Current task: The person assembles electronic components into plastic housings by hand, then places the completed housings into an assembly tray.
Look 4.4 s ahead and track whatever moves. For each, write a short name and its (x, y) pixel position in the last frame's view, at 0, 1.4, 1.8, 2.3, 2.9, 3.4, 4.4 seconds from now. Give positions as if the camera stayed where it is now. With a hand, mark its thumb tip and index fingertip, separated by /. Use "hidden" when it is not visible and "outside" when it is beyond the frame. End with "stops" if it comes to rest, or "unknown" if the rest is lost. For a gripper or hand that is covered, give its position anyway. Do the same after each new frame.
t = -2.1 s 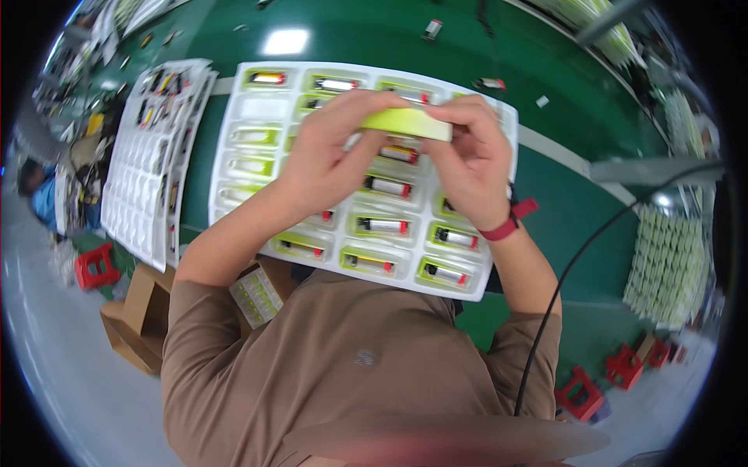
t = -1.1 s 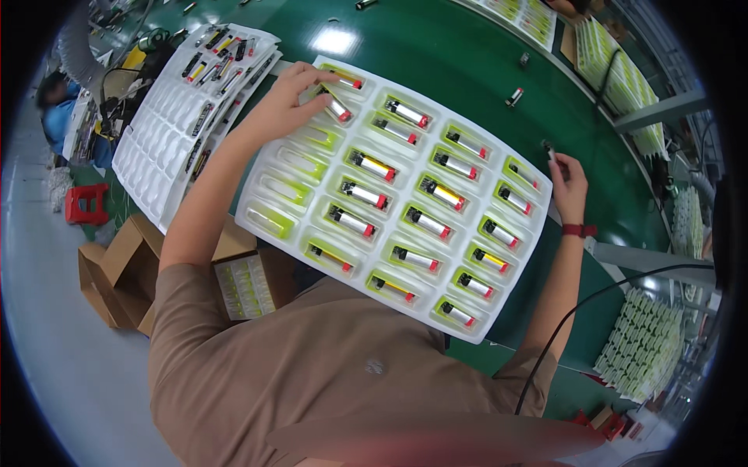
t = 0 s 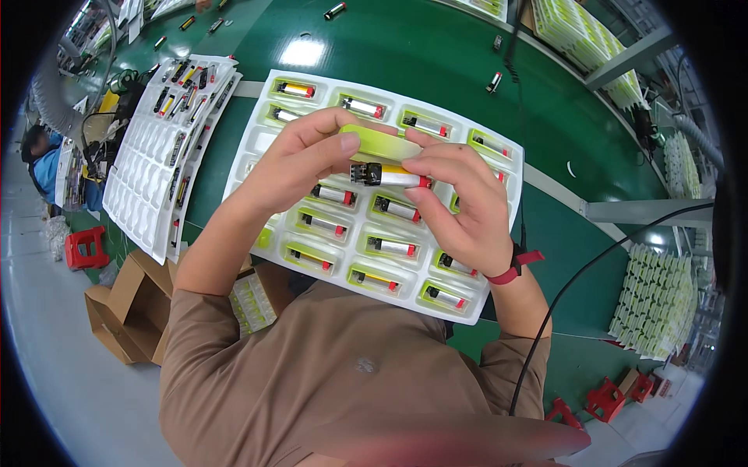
lime-green plastic housing: (380, 142) (400, 146) (404, 168) (272, 136) stops
lime-green plastic housing: (269, 171) (269, 171) (269, 171) (269, 171) (274, 175) (277, 169) (386, 179)
battery component with red cap: (389, 176) (395, 160) (314, 144) (274, 139) stops
battery component with red cap: (494, 82) (494, 82) (494, 82) (501, 96) (506, 106) (462, 137) (401, 168)
left hand: (354, 131)/(368, 142) (387, 163)/(404, 138) (365, 175)/(398, 149) (255, 141)/(270, 127) (280, 191)/(274, 180) (273, 177)/(284, 153) (365, 150)/(386, 148)
right hand: (413, 192)/(405, 165) (428, 166)/(430, 134) (425, 185)/(418, 155) (531, 94)/(548, 87) (514, 117)/(520, 100) (473, 153)/(472, 128) (425, 190)/(424, 178)

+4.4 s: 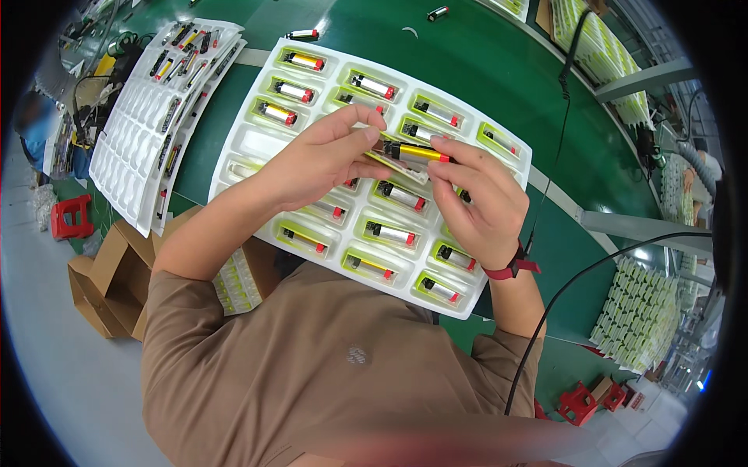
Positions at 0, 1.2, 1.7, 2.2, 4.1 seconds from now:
lime-green plastic housing: (395, 162) (409, 140) (344, 144) (263, 145) hidden
lime-green plastic housing: (243, 170) (243, 170) (243, 170) (243, 170) (332, 121)
battery component with red cap: (417, 153) hidden hidden (265, 145) hidden
battery component with red cap: (302, 34) (302, 34) (302, 34) (348, 43) (383, 148)
left hand: (375, 130)/(396, 130) (391, 153)/(407, 133) (312, 146)/(340, 123) (253, 146)/(269, 133) (286, 114)/(315, 104)
right hand: (434, 178)/(436, 166) (425, 157)/(429, 132) (408, 153)/(405, 129) (357, 46)/(357, 41) (410, 171)/(407, 148)

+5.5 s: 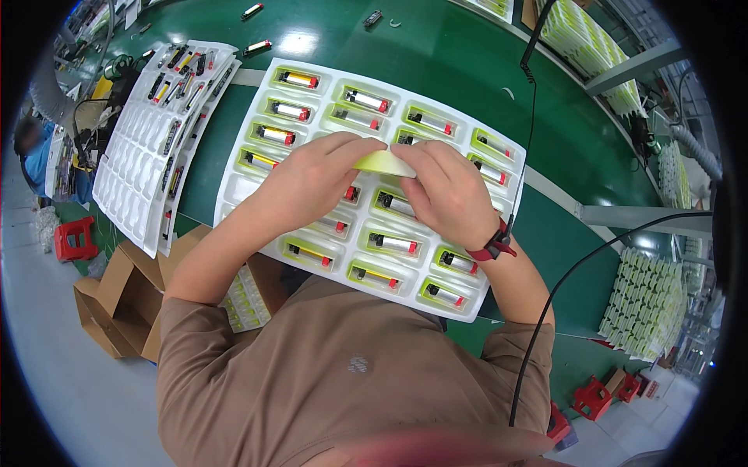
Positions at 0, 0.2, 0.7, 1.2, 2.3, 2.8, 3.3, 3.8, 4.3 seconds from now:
lime-green plastic housing: (385, 163) (375, 165) (254, 185) (246, 195) stops
lime-green plastic housing: (255, 227) (255, 227) (255, 227) (260, 226) (380, 146) (389, 143) (383, 147) (376, 166) (359, 166)
battery component with red cap: (372, 20) (372, 20) (372, 20) (364, 24) (346, 143) (343, 140) (355, 146) hidden hidden
left hand: (351, 170)/(378, 144) (337, 171)/(365, 143) (233, 194)/(246, 177) (258, 234)/(241, 202) (335, 123)/(382, 123) (345, 121)/(387, 124) (371, 149)/(391, 133) (337, 177)/(362, 148) (335, 182)/(354, 150)
right hand: (410, 176)/(399, 148) (397, 179)/(386, 148) (405, 26)/(386, 8) (404, 31)/(405, 23) (408, 158)/(406, 149) (422, 153)/(415, 142) (412, 160)/(405, 141) (398, 179)/(386, 154) (366, 180)/(361, 146)

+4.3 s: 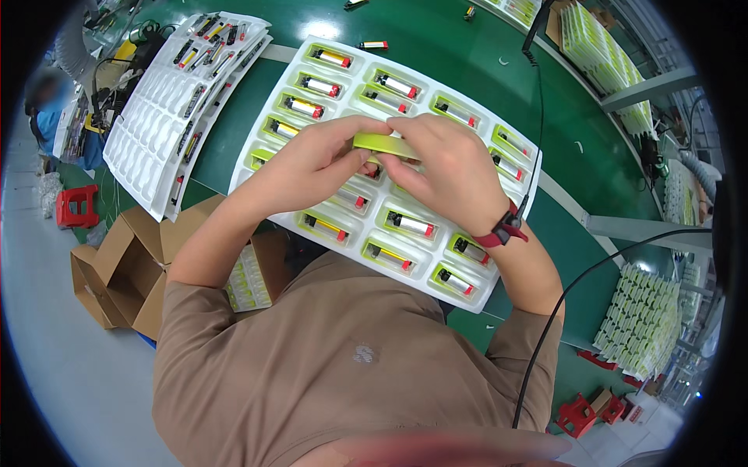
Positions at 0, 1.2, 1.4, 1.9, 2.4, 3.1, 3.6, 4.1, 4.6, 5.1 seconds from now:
lime-green plastic housing: (386, 146) (434, 115) (445, 126) (443, 159) (452, 176) (415, 136) (304, 158) (267, 195) (267, 200) (261, 197)
battery component with red cap: hidden (435, 114) (445, 123) (446, 139) (457, 160) (358, 160) (306, 164) (269, 196) (270, 201) (262, 198)
left hand: (364, 155)/(386, 127) (428, 146)/(443, 113) (430, 158)/(443, 128) (416, 148)/(448, 136) (420, 162)/(462, 148) (412, 151)/(432, 109) (298, 156)/(295, 130) (250, 194)/(247, 186) (248, 161)/(251, 127) (258, 130)/(275, 100)
right hand: (396, 156)/(395, 122) (435, 122)/(437, 97) (440, 130)/(441, 108) (444, 161)/(460, 143) (456, 171)/(467, 163) (441, 170)/(451, 116) (494, 207)/(510, 170) (522, 228)/(528, 208) stops

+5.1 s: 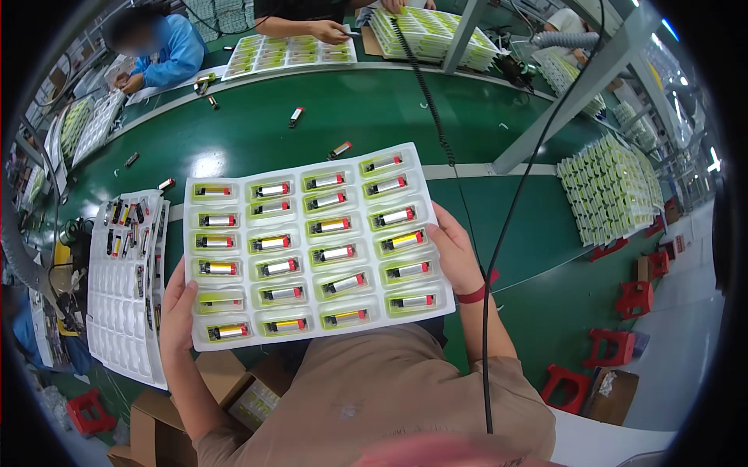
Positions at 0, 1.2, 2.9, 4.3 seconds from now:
lime-green housing with battery inside: (217, 219) (295, 162) (480, 200) (480, 200)
lime-green plastic housing: (215, 242) (291, 187) (484, 216) (484, 216)
lime-green plastic housing: (216, 267) (286, 220) (491, 237) (491, 237)
lime-green plastic housing: (219, 301) (268, 267) (497, 259) (497, 259)
lime-green plastic housing: (227, 332) (260, 303) (502, 278) (502, 278)
lime-green plastic housing: hidden hidden (403, 220) (345, 149)
battery component with red cap: (215, 242) (292, 187) (484, 216) (484, 216)
battery component with red cap: (217, 267) (286, 219) (491, 237) (491, 237)
battery component with red cap: (220, 302) (271, 269) (497, 259) (497, 259)
battery component with red cap: (228, 332) (262, 303) (503, 278) (503, 278)
battery component with red cap: (340, 149) (340, 149) (340, 149) (359, 133)
white plastic assembly tray: (303, 246) (395, 249) (519, 221) (519, 221)
left hand: (195, 282)/(195, 254) (226, 225)/(232, 184) (406, 230)/(415, 213) (350, 153)/(339, 125)
right hand: (428, 228)/(419, 202) (536, 238)/(531, 206) (455, 159)/(439, 145) (370, 142)/(365, 123)

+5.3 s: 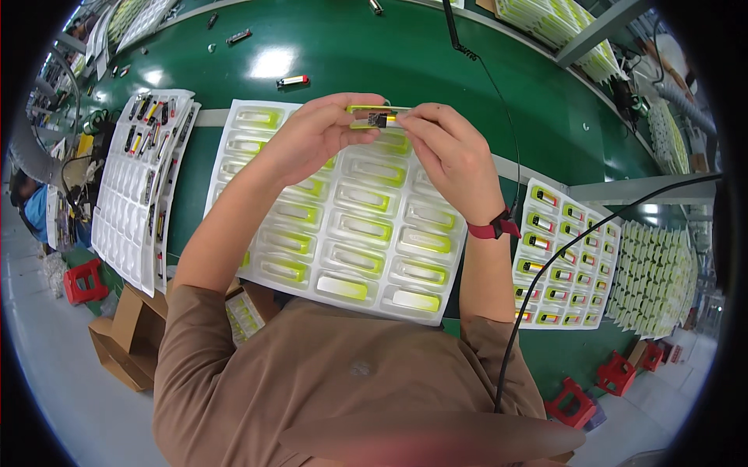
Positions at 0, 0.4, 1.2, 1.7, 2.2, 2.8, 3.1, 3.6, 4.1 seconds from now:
lime-green plastic housing: (376, 117) (377, 121) (386, 116) (433, 131) (446, 153) hidden hidden hidden hidden
lime-green plastic housing: (445, 184) (445, 184) (445, 184) (445, 184) (443, 182) (306, 93) (357, 117) (385, 123) (386, 130)
battery component with red cap: (383, 120) (378, 120) (413, 128) (432, 133) (449, 155) hidden hidden hidden hidden
battery component with red cap: (292, 81) (292, 81) (292, 81) (292, 81) (292, 81) (375, 105) (427, 127) (375, 134) (376, 136)
left hand: (351, 112)/(379, 102) (360, 112)/(388, 105) (370, 122)/(382, 103) (406, 137)/(422, 114) (422, 185)/(435, 172) (321, 91)/(322, 83) (342, 93)/(359, 87) (357, 112)/(381, 107) (375, 126)/(389, 114)
right hand: (415, 137)/(404, 122) (408, 137)/(397, 121) (406, 133)/(407, 109) (452, 134)/(448, 126) (436, 100)/(437, 89) (395, 113)/(395, 102) (434, 132)/(435, 115) (419, 135)/(418, 120) (415, 131)/(410, 116)

